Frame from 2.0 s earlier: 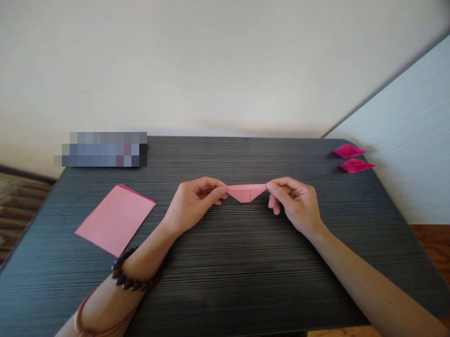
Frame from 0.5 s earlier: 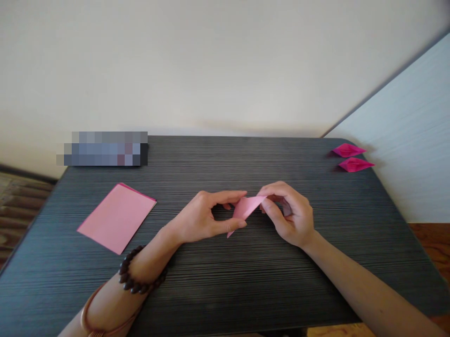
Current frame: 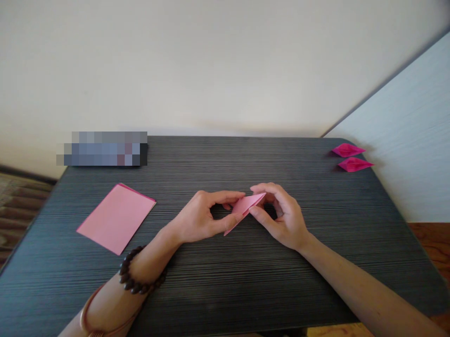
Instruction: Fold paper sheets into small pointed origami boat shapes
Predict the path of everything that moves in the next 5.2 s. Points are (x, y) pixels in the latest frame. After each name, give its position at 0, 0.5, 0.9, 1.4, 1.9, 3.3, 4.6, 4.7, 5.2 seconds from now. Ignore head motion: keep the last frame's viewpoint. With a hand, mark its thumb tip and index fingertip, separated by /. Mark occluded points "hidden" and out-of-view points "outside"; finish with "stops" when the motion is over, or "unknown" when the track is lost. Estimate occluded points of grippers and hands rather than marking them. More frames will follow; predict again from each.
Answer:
light pink folded origami paper: (245, 206) (243, 205) (248, 200) (248, 200) (242, 203) (236, 210) (240, 211) stops
left hand: (239, 216)/(245, 196) (236, 217)/(246, 194) (234, 210)/(245, 191) (236, 208)/(244, 190) (231, 203)/(242, 191) (231, 204)/(235, 200) (233, 217)/(242, 199) stops
right hand: (251, 211)/(253, 192) (249, 215)/(252, 193) (250, 211)/(252, 191) (250, 210)/(253, 191) (252, 207)/(254, 191) (250, 206)/(243, 206) stops

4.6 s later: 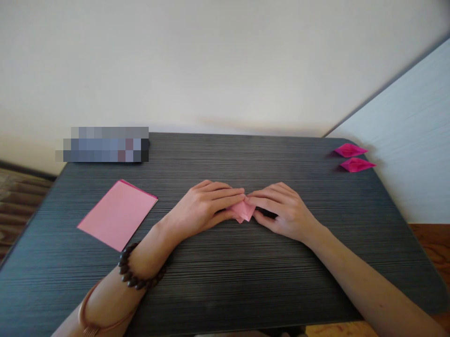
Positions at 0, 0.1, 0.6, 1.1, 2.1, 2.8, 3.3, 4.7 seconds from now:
left hand: (235, 215)/(245, 198) (235, 214)/(245, 197) (236, 215)/(245, 199) (238, 217)/(245, 201) (230, 204)/(238, 198) (232, 205)/(242, 192) (231, 206)/(247, 194) (233, 211)/(245, 196)

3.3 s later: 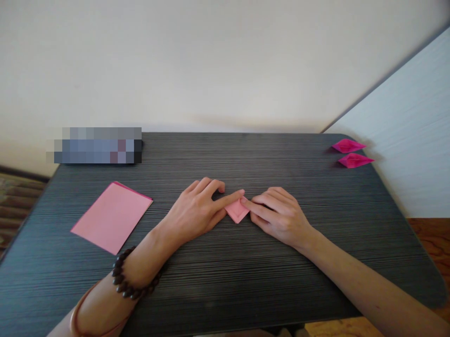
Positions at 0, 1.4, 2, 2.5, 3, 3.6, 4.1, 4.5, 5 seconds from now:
left hand: (226, 206)/(242, 193) (229, 210)/(241, 195) (231, 204)/(233, 192) (232, 202)/(232, 199) (236, 201)/(232, 199) (236, 199)/(237, 198) (238, 199)/(241, 195) (240, 203)/(240, 203) (237, 205)/(237, 208)
right hand: (254, 210)/(242, 204) (255, 211)/(241, 205) (254, 213)/(240, 204) (253, 214)/(239, 205) (247, 209)/(243, 209) (244, 202)/(241, 196) (250, 203)/(248, 188) (253, 204)/(250, 190) (253, 203)/(247, 198)

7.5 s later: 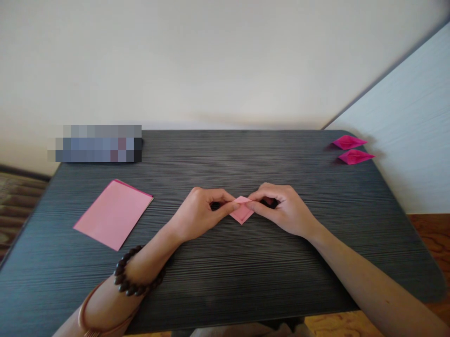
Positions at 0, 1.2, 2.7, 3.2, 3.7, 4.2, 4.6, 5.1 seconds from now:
light pink folded origami paper: (242, 210) (239, 211) (239, 194) (245, 204) (246, 207) (248, 205) (247, 201) (246, 199)
left hand: (240, 206)/(240, 209) (242, 207)/(241, 205) (244, 211)/(239, 192) (244, 220)/(239, 211) (231, 207)/(237, 203) stops
right hand: (249, 206)/(246, 206) (249, 207)/(250, 215) (253, 200)/(263, 213) (252, 197)/(262, 211) (247, 200)/(253, 201) (254, 214)/(246, 194) (255, 211)/(247, 198) (257, 201)/(250, 197)

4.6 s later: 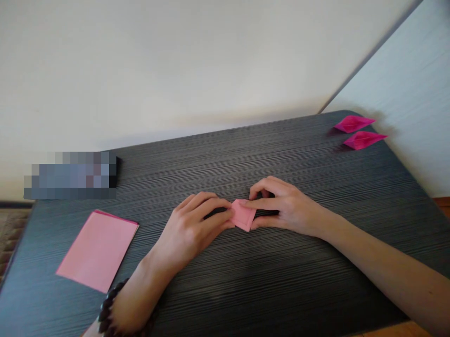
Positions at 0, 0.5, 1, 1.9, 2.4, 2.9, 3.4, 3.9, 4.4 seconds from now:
left hand: (227, 223)/(233, 216) (228, 223)/(234, 216) (228, 219)/(231, 217) (229, 216)/(228, 215) (227, 213)/(224, 211) (228, 214)/(238, 204) (229, 215)/(239, 203) (224, 214)/(241, 204) (224, 214)/(238, 204)
right hand: (253, 226)/(243, 210) (254, 215)/(246, 209) (253, 214)/(246, 211) (251, 204)/(254, 203) (251, 204)/(255, 206) (252, 203)/(254, 203) (252, 203)/(253, 201) (252, 205)/(252, 205) (249, 208)/(250, 206)

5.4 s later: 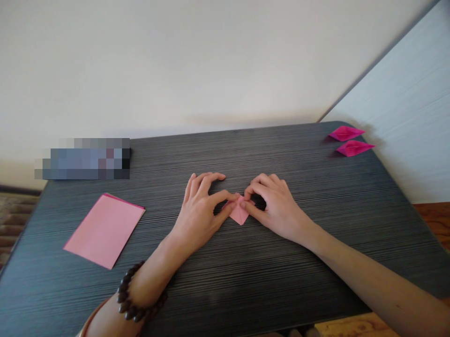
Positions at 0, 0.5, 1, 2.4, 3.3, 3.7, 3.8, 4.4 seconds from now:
light pink folded origami paper: (239, 210) (242, 209) (242, 201) (236, 203) (236, 210) stops
left hand: (233, 202)/(237, 198) (226, 207)/(239, 198) (228, 206)/(237, 196) (231, 204)/(229, 203) (227, 209)/(231, 207) (220, 211)/(235, 210) (218, 211)/(236, 211) (219, 213)/(227, 213)
right hand: (245, 202)/(247, 202) (252, 199)/(246, 202) (255, 208)/(240, 195) (244, 203)/(243, 201) (247, 205)/(244, 205) (252, 206)/(236, 208) (253, 208)/(237, 209) (251, 211)/(238, 211)

